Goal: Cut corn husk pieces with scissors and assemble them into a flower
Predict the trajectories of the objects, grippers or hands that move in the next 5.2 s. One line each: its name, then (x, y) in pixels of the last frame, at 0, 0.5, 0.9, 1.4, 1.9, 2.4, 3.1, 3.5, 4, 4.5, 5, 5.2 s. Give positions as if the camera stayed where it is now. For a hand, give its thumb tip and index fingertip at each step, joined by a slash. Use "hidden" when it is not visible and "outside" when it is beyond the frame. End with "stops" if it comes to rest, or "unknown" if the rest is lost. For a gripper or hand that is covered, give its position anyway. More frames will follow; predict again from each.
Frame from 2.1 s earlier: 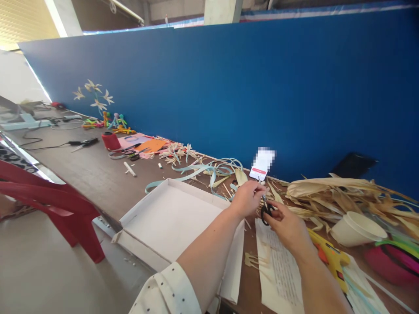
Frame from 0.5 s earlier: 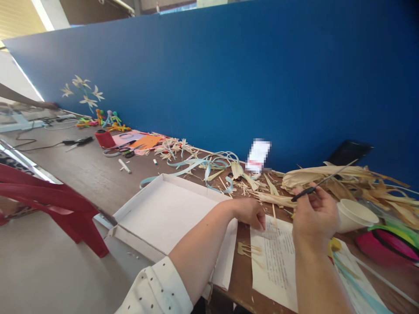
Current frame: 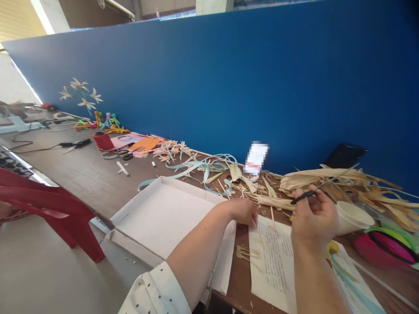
black-handled scissors: (314, 191) (322, 196) (329, 200) (321, 197) (314, 195) (313, 195) stops
left hand: (255, 228)/(256, 227) (246, 192)/(248, 196) (232, 179)/(235, 183) (231, 185)/(232, 188) (232, 189)/(232, 188) (235, 190)/(235, 190) (245, 183)/(244, 183) (236, 193)/(230, 189) (226, 177)/(228, 182) (226, 178)/(225, 173) (230, 195)/(227, 189) (230, 191)/(229, 191)
right hand: (298, 190)/(313, 185) (311, 191)/(322, 187) (318, 193)/(324, 192) (307, 191)/(313, 188) (301, 191)/(307, 187) (299, 191)/(305, 188) stops

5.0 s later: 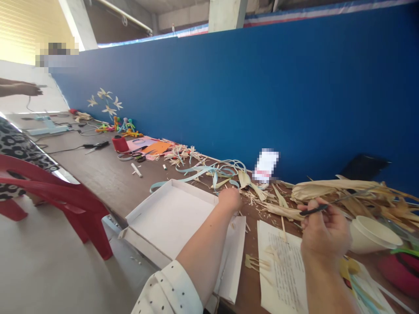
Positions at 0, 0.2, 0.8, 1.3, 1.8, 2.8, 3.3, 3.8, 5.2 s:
black-handled scissors: (325, 207) (325, 207) (323, 206) (340, 212) (343, 212) (326, 207) (290, 202) stops
small corn husk piece: hidden hidden hidden hidden hidden (269, 199) (266, 187) (268, 190) (272, 197)
long corn husk strip: (285, 212) (285, 212) (285, 212) (288, 212) (289, 197) (287, 203) (270, 209) stops
left hand: (239, 202)/(235, 196) (238, 198)/(237, 197) (241, 197)/(241, 197) (262, 216)/(268, 216) (261, 206)/(270, 197) (270, 203)/(270, 203) (266, 190)/(263, 192) (268, 192)/(265, 193) (273, 199)/(269, 198)
right hand: (311, 201)/(316, 197) (311, 200)/(317, 197) (309, 200)/(314, 197) (324, 204)/(333, 202) (327, 205)/(336, 202) (312, 201)/(319, 197) (277, 205)/(286, 196) (275, 204)/(282, 195) (276, 204)/(285, 194)

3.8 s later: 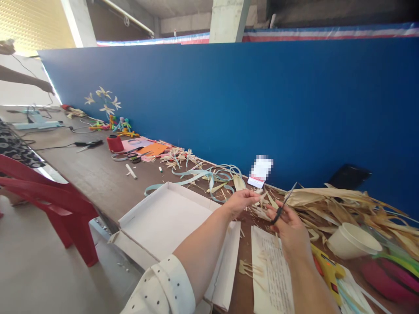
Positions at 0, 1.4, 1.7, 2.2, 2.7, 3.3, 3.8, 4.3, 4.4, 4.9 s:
black-handled scissors: (282, 207) (283, 209) (279, 208) (263, 212) (263, 215) (263, 216) (263, 216) (263, 216) (264, 216) (266, 214)
small corn husk piece: (263, 195) (266, 202) (265, 202) (255, 190) (254, 192) stops
left hand: (262, 198)/(259, 199) (267, 205)/(263, 203) (266, 202)/(262, 202) (257, 192)/(253, 190) (255, 194)/(252, 192) (255, 195)/(253, 194) stops
right hand: (268, 210)/(275, 200) (270, 209)/(278, 200) (266, 209)/(274, 200) (258, 211)/(254, 208) (259, 214)/(254, 209) (256, 214)/(253, 211) (256, 214)/(253, 210) (256, 214)/(253, 210) (256, 214)/(254, 210) (258, 212)/(257, 208)

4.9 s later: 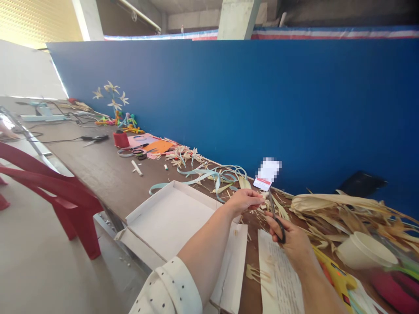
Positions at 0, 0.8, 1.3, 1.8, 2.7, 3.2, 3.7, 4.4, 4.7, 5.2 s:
black-handled scissors: (276, 219) (298, 215) (300, 217) (285, 217) (274, 221) (275, 221) (276, 221) (296, 216) (298, 216) (300, 218)
small corn husk piece: (264, 199) (280, 216) (282, 217) (273, 206) (265, 199) (266, 199) (267, 200) (277, 214) stops
left hand: (268, 199)/(262, 200) (279, 218)/(277, 217) (283, 219)/(279, 216) (275, 204)/(269, 206) (271, 197)/(264, 201) (271, 197)/(264, 200) (271, 198)/(264, 201) (278, 215)/(273, 218) (282, 221)/(278, 220) (280, 218)/(275, 218)
right hand: (268, 217)/(265, 212) (280, 215)/(287, 207) (283, 215)/(289, 208) (276, 215)/(275, 210) (266, 218)/(263, 213) (267, 217)/(264, 213) (268, 218)/(264, 214) (281, 216)/(285, 206) (282, 216)/(286, 208) (285, 214)/(287, 208)

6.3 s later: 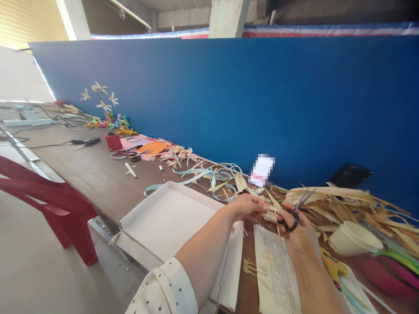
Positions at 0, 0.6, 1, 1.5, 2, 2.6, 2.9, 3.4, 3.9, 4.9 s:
black-handled scissors: (295, 211) (298, 211) (293, 210) (291, 212) (290, 215) (273, 221) (267, 222) (266, 222) (261, 216) (257, 220)
small corn husk piece: (271, 208) (272, 210) (270, 208) (274, 215) (275, 211) (267, 203) (268, 209) (269, 207) (263, 199) (259, 208)
left hand: (272, 208)/(267, 209) (272, 209)/(271, 210) (272, 209)/(269, 209) (276, 212)/(271, 214) (277, 213)/(270, 214) (266, 204)/(261, 205) (268, 209)/(269, 211) (266, 210)/(269, 213) (260, 201)/(261, 204) (259, 211)/(258, 212)
right hand: (279, 209)/(283, 202) (282, 209)/(287, 202) (277, 209)/(282, 201) (275, 210)/(280, 202) (278, 210)/(278, 203) (268, 219)/(275, 220) (265, 221)/(268, 224) (264, 222)/(264, 224) (269, 215)/(267, 213) (273, 225)/(278, 229)

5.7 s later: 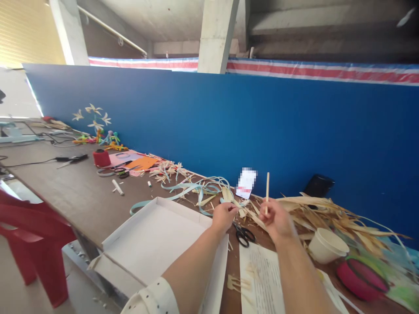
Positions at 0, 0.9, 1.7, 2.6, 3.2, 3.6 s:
thin pale stick: (267, 194) (246, 210) (246, 212) (242, 209) stops
right hand: (263, 203)/(265, 202) (247, 211)/(243, 213) (245, 211)/(245, 208) stops

